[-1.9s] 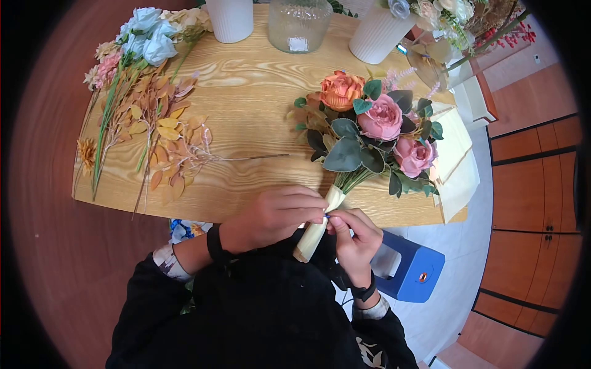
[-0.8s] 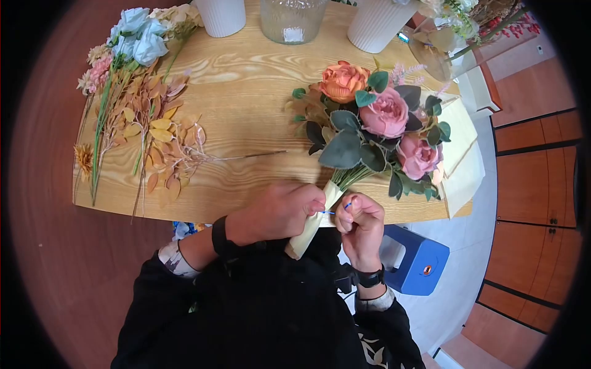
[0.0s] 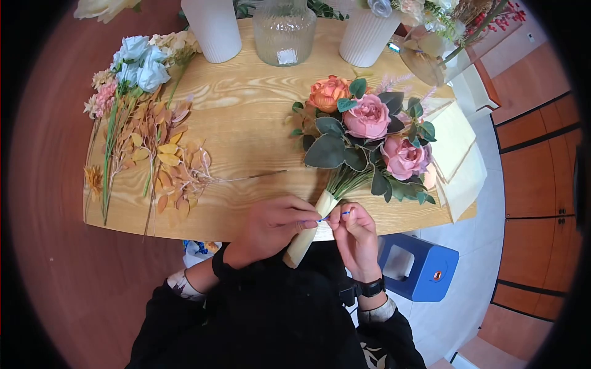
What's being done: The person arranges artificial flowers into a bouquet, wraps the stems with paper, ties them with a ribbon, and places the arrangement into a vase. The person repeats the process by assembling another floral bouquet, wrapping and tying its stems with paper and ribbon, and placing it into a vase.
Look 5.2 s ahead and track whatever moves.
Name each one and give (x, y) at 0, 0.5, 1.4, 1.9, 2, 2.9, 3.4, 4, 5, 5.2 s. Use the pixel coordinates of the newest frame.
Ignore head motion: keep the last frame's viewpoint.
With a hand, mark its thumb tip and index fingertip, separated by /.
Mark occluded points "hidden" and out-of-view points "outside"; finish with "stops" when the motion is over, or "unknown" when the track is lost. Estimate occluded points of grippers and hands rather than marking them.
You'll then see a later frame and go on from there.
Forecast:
short blue ribbon: (323, 219) (329, 220) (325, 221) (328, 224) (328, 224) (310, 219) (308, 219) (308, 216) (311, 215) (309, 221)
left hand: (309, 226)/(319, 215) (315, 223)/(323, 211) (305, 228)/(314, 228) (313, 219)/(322, 220) (314, 216)/(321, 218) (314, 223)/(315, 218) (317, 223)/(316, 219) (315, 220)/(315, 216) (306, 221)/(309, 214) (305, 221)/(308, 218)
right hand: (354, 209)/(343, 216) (355, 212)/(345, 219) (351, 212)/(340, 219) (355, 209)/(345, 219) (356, 210)/(345, 220) (321, 224)/(325, 210) (325, 222)/(326, 215) (321, 224)/(322, 218) stops

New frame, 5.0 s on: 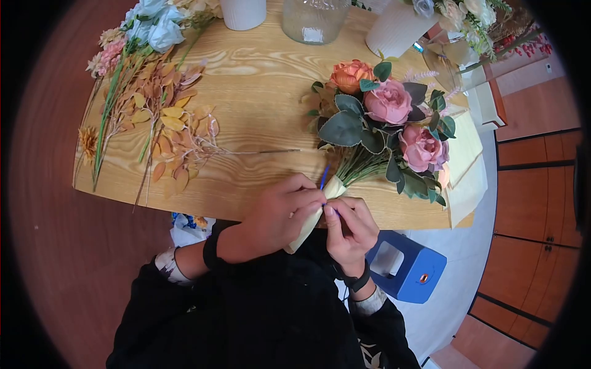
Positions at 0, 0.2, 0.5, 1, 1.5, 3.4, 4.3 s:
pink and orange rose bouquet: (378, 136) (379, 137) (380, 138) (378, 137) (375, 135) (382, 136) (432, 73)
left hand: (318, 206)/(323, 199) (317, 206)/(320, 203) (317, 205)/(320, 201) (316, 210)/(319, 204) (321, 216)/(324, 205) (322, 168)/(342, 149) (355, 151)/(366, 116)
right hand: (330, 206)/(332, 202) (330, 207)/(331, 203) (329, 209)/(328, 208) (331, 210)/(329, 205) (330, 211)/(329, 205) (367, 176)/(390, 168) (444, 128)/(455, 119)

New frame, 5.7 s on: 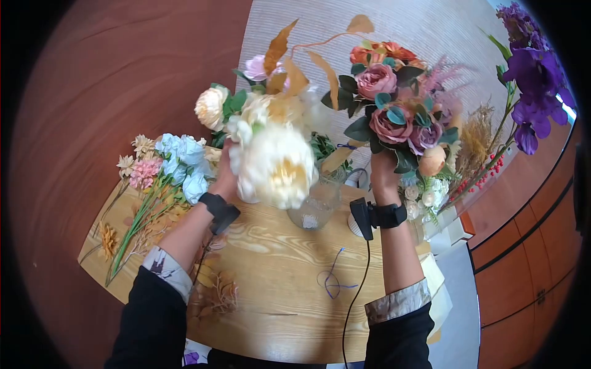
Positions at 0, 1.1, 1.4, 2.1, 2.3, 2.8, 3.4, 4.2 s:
pink and orange rose bouquet: (399, 109) (338, 161) (337, 159) (325, 151) (330, 149) (338, 142) stops
cream peony bouquet: (266, 134) (249, 109) (254, 110) (247, 95) (252, 104) (253, 103) (258, 110) (262, 108)
left hand: (242, 150)/(250, 141) (248, 158)/(247, 138) (250, 159)/(250, 140) (257, 152)/(246, 128) (250, 157)/(243, 135) (253, 157)/(239, 131) (251, 159)/(242, 138) (236, 290)/(238, 272)
right hand: (370, 138)/(372, 128) (329, 186)/(333, 177) (320, 193)/(327, 181) (311, 188)/(316, 178) (313, 186)/(321, 175) (330, 172)/(336, 167) (314, 188)/(331, 173) (326, 252)/(331, 241)

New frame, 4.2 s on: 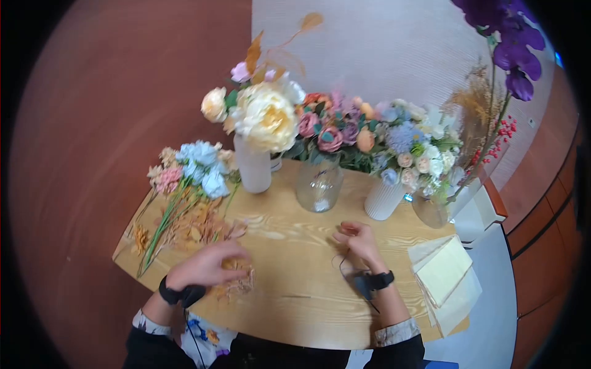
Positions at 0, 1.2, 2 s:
yellow-orange leaf sprig: (231, 279) (190, 199) (198, 209)
left hand: (241, 267)/(244, 250) (191, 253)/(200, 254) (237, 350)/(244, 341)
right hand: (335, 235)/(342, 225) (294, 323)/(298, 302) (376, 284)/(377, 283)

